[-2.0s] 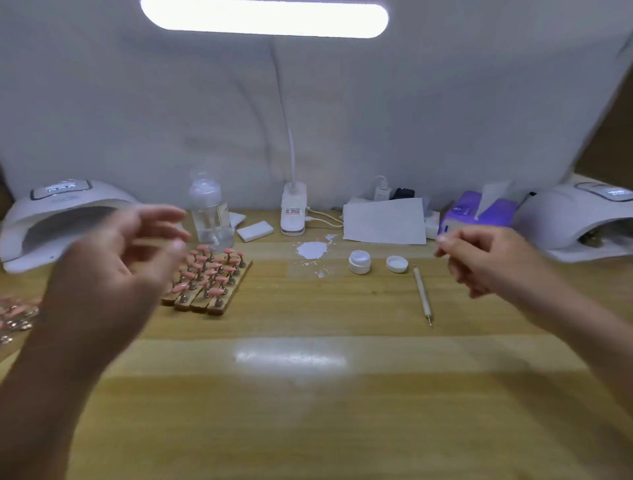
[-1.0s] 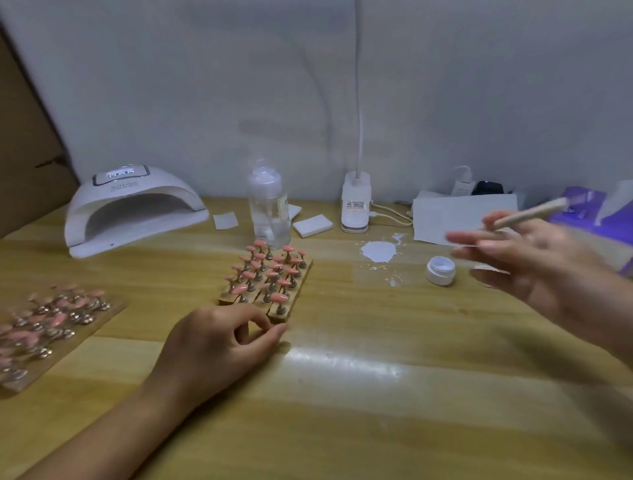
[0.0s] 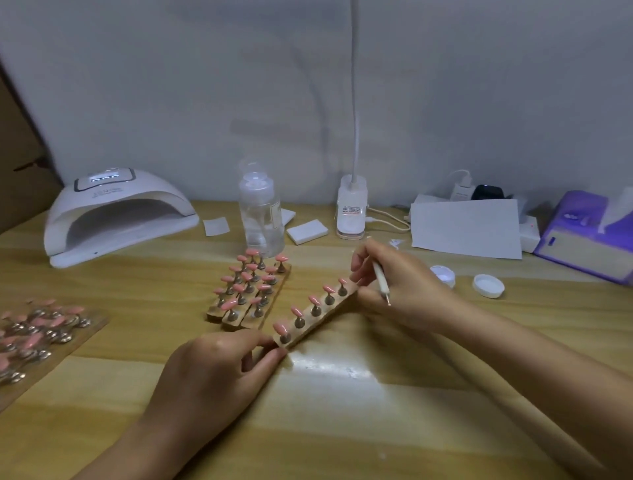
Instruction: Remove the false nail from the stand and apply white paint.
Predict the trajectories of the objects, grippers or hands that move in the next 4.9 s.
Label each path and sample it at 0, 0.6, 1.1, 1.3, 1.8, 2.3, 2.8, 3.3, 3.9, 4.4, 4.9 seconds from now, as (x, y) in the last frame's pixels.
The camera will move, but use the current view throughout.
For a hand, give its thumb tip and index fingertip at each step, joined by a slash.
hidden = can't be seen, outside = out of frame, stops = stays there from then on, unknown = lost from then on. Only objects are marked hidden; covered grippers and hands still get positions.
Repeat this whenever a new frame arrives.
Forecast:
white dotting tool: (381, 279) (517, 345) (513, 341) (501, 346) (502, 348) (587, 302) (499, 256) (476, 253) (478, 252) (481, 251) (566, 240)
wooden nail stand strip: (316, 315) (428, 328) (434, 327) (440, 326) (436, 320) (431, 315) stops
pink false nail on metal holder: (342, 285) (476, 320) (479, 319) (479, 320) (504, 326) (472, 333) (455, 328) stops
pink false nail on metal holder: (328, 292) (455, 317) (461, 315) (460, 314) (456, 308) (453, 303) stops
left hand: (281, 367)/(276, 366) (386, 336)/(391, 326) (459, 339)/(412, 294) (490, 323)/(481, 283) (501, 345)/(502, 349) (482, 340)/(483, 341) (465, 330)/(470, 340) (458, 336)/(472, 345) (459, 334)/(472, 342) (462, 334)/(470, 344) (464, 333)/(469, 345)
right hand: (349, 286)/(351, 271) (491, 329)/(496, 323) (491, 332)/(499, 317) (484, 341)/(493, 323) (478, 335)/(494, 321) (575, 247)/(514, 273) (452, 232)/(477, 263) (445, 243)/(473, 271) (444, 243)/(471, 272) (448, 243)/(471, 271) (524, 198)/(510, 227)

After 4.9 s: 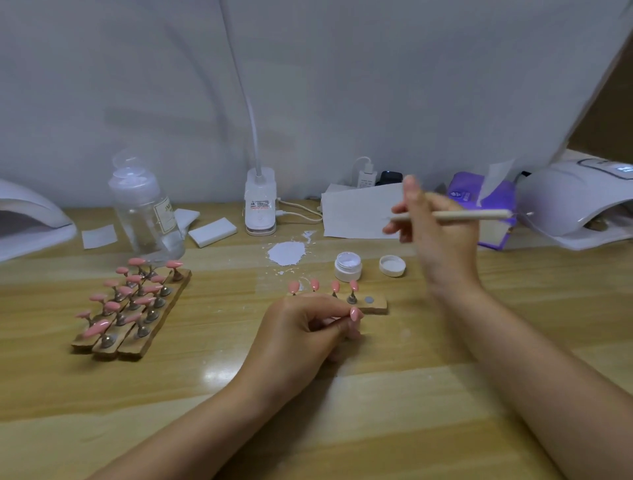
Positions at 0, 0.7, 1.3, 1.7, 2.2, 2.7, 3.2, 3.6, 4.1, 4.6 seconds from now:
white dotting tool: (455, 215) (443, 287) (437, 285) (436, 284) (436, 284) (437, 285) (437, 285) (437, 284) (443, 285) (435, 285)
left hand: (362, 315)/(366, 327) (367, 320)/(386, 318) (369, 321)/(385, 325) (369, 320)/(385, 325) (371, 321)/(386, 323) (369, 320)/(385, 324) (370, 320)/(385, 322) (369, 321)/(384, 322) (371, 320)/(385, 317) (368, 321)/(385, 326)
right hand: (403, 174)/(394, 205) (359, 284)/(390, 306) (354, 290)/(386, 308) (353, 289)/(386, 308) (354, 289)/(385, 308) (354, 290)/(385, 307) (354, 290)/(385, 307) (354, 290)/(385, 307) (362, 289)/(390, 306) (354, 291)/(386, 311)

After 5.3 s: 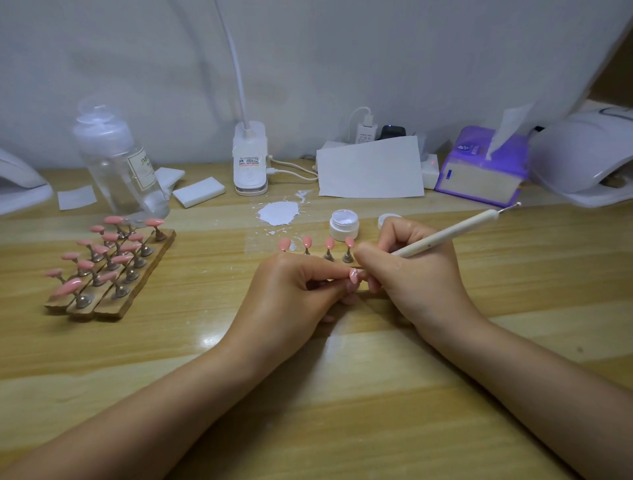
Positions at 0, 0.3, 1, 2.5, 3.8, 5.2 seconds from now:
white dotting tool: (440, 237) (451, 235) (444, 243) (438, 243) (440, 243) (462, 192)
left hand: (363, 278)/(382, 282) (368, 276)/(387, 272) (360, 276)/(371, 270) (361, 275)/(373, 273) (360, 276)/(374, 273) (356, 277)/(367, 275)
right hand: (351, 250)/(383, 265) (350, 228)/(387, 257) (351, 241)/(392, 259) (347, 246)/(387, 261) (357, 251)/(382, 264) (370, 160)/(398, 192)

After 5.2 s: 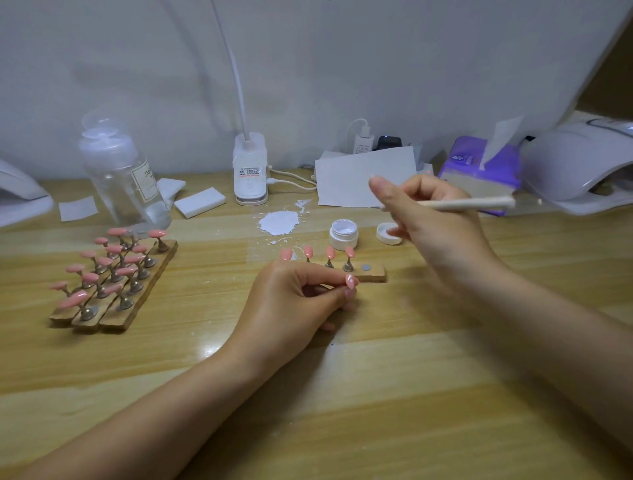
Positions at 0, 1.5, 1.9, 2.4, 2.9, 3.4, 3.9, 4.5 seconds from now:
white dotting tool: (458, 205) (460, 254) (441, 254) (436, 252) stops
right hand: (370, 173)/(396, 204) (355, 231)/(387, 263) (354, 257)/(388, 273) stops

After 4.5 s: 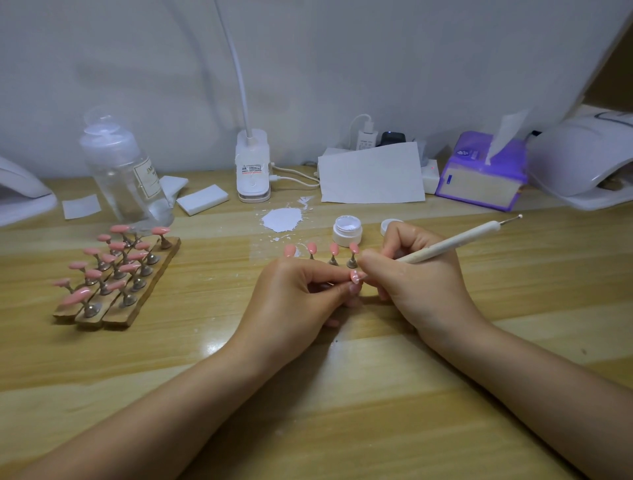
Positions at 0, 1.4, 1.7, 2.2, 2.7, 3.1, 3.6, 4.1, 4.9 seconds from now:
white dotting tool: (442, 245) (443, 245) (442, 245) (442, 245) (443, 245) (449, 243) (443, 244) (463, 246) (426, 285)
pink false nail on metal holder: (355, 277) (356, 279) (355, 279) (356, 279) (356, 278) (356, 279) (357, 280) (356, 278) (347, 262)
left hand: (364, 281)/(378, 278) (365, 283)/(381, 280) (365, 283)/(381, 280) (365, 283)/(380, 281) (366, 282)/(381, 280) (369, 281)/(385, 275) (366, 283)/(383, 280) (366, 281)/(379, 281) (352, 275)/(370, 263)
right hand: (355, 257)/(390, 270) (354, 251)/(392, 268) (356, 253)/(392, 268) (354, 251)/(391, 268) (355, 250)/(391, 267) (357, 248)/(391, 266) (355, 251)/(385, 269) (366, 212)/(393, 250) (343, 274)/(368, 250)

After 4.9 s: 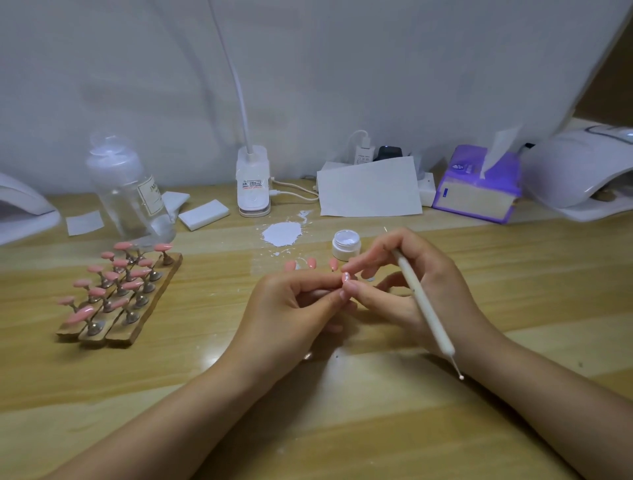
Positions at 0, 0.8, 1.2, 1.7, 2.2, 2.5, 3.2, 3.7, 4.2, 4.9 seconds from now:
white dotting tool: (423, 302) (441, 277) (434, 279) (424, 282) (458, 262) (479, 225) (393, 211) (394, 211) (459, 248) (443, 256)
pink false nail on metal holder: (346, 278) (377, 249) (372, 264) (372, 265) (372, 265) (372, 265) (372, 265) (372, 265) (372, 265) hidden
pink false nail on metal holder: (353, 264) (353, 264) (353, 264) (357, 265) (357, 289) (358, 292) stops
left hand: (352, 291)/(369, 279) (373, 293)/(367, 287) (364, 272)/(354, 230) (366, 262)/(361, 261) (366, 292)/(367, 298) (364, 299)/(371, 304) (361, 298)/(362, 305) (361, 298)/(366, 303) (361, 300)/(368, 305) (365, 302)/(366, 305)
right hand: (342, 291)/(367, 268) (369, 250)/(398, 242) (364, 264)/(392, 252) (363, 278)/(381, 263) (395, 223)/(394, 246) (436, 177)/(384, 209) (353, 196)/(378, 225) (358, 191)/(376, 223) (360, 214)/(388, 244) (358, 268)/(391, 278)

